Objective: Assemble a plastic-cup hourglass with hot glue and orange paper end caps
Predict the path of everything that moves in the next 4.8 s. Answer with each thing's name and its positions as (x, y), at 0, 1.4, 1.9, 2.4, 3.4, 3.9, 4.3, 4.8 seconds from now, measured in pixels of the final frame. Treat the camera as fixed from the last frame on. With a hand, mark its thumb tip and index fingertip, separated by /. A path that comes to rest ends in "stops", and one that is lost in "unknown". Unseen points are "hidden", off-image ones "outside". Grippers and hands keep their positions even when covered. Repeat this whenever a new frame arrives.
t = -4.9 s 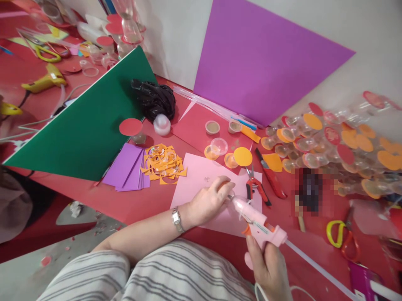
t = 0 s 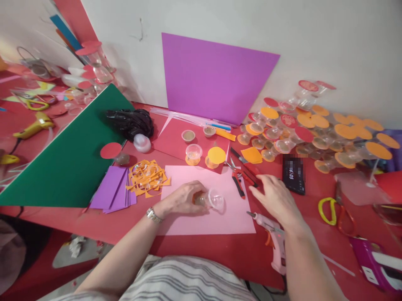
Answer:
pink hot glue gun: (274, 232) (276, 233) (277, 230) (298, 232) (245, 197) (243, 203) stops
clear plastic-cup hourglass: (210, 200) (206, 178) (202, 174) (202, 177) (198, 175) stops
left hand: (210, 214)/(206, 199) (215, 190)/(214, 175) (209, 185)/(207, 175) (212, 186)/(208, 179) (200, 184)/(197, 171) (197, 175)/(191, 167) (197, 174)/(191, 164) (196, 174)/(191, 164)
right hand: (252, 186)/(255, 179) (270, 243)/(281, 247) (275, 244)/(284, 247) (285, 244)/(284, 244) (230, 205)/(230, 206) (232, 209)/(234, 205) (227, 209)/(228, 207) (228, 210)/(231, 205)

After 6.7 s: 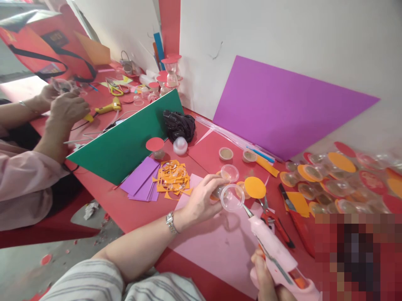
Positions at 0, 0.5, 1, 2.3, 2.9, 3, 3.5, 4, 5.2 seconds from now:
left hand: (226, 199)/(231, 184) (228, 203)/(234, 187) (226, 202)/(231, 187) (226, 205)/(228, 190) (231, 207)/(232, 192) (230, 206)/(232, 191) (225, 201)/(228, 187) (230, 207)/(230, 192) (223, 201)/(227, 188)

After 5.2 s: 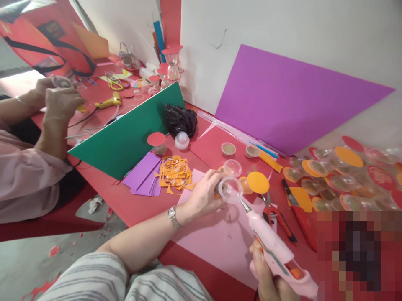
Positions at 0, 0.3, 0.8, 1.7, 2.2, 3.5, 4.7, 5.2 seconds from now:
pink hot glue gun: (274, 250) (276, 249) (277, 248) (273, 247) (281, 258) (296, 285) (303, 279) (300, 281)
clear plastic-cup hourglass: (228, 189) (229, 191) (229, 194) (228, 189) (231, 190) (234, 199) (236, 206) (236, 203)
left hand: (225, 196)/(230, 183) (229, 199)/(231, 185) (230, 197)/(233, 185) (226, 195)/(232, 179) (226, 197)/(231, 180) (232, 203)/(238, 189) (234, 211)/(242, 194) (232, 208)/(241, 193)
right hand: (252, 256)/(253, 245) (250, 253)/(253, 241) (251, 253)/(256, 241) (252, 252)/(252, 248) (255, 260)/(254, 250) (269, 285)/(266, 276) (271, 282)/(269, 293) (271, 282)/(266, 292)

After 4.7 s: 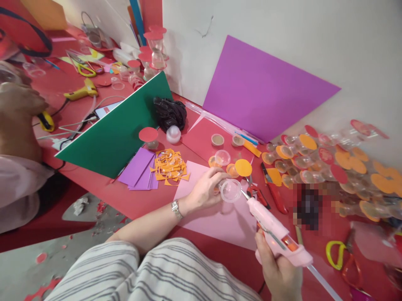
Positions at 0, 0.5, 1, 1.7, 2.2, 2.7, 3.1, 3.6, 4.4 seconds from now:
right hand: (255, 238)/(253, 246) (255, 238)/(252, 246) (257, 237)/(255, 247) (255, 240)/(252, 250) (255, 236)/(253, 252) (252, 240)/(255, 254) (255, 238)/(253, 246) (251, 241)/(254, 253) (253, 236)/(254, 242)

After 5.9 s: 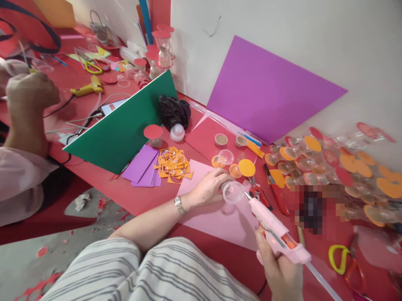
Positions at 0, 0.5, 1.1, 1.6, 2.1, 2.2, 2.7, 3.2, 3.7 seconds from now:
right hand: (256, 236)/(252, 240) (255, 236)/(252, 239) (253, 241)/(254, 258) (253, 240)/(255, 259) (257, 236)/(252, 234) (254, 237)/(251, 235) (253, 237)/(250, 239) (255, 240)/(249, 244) (252, 239)/(250, 247)

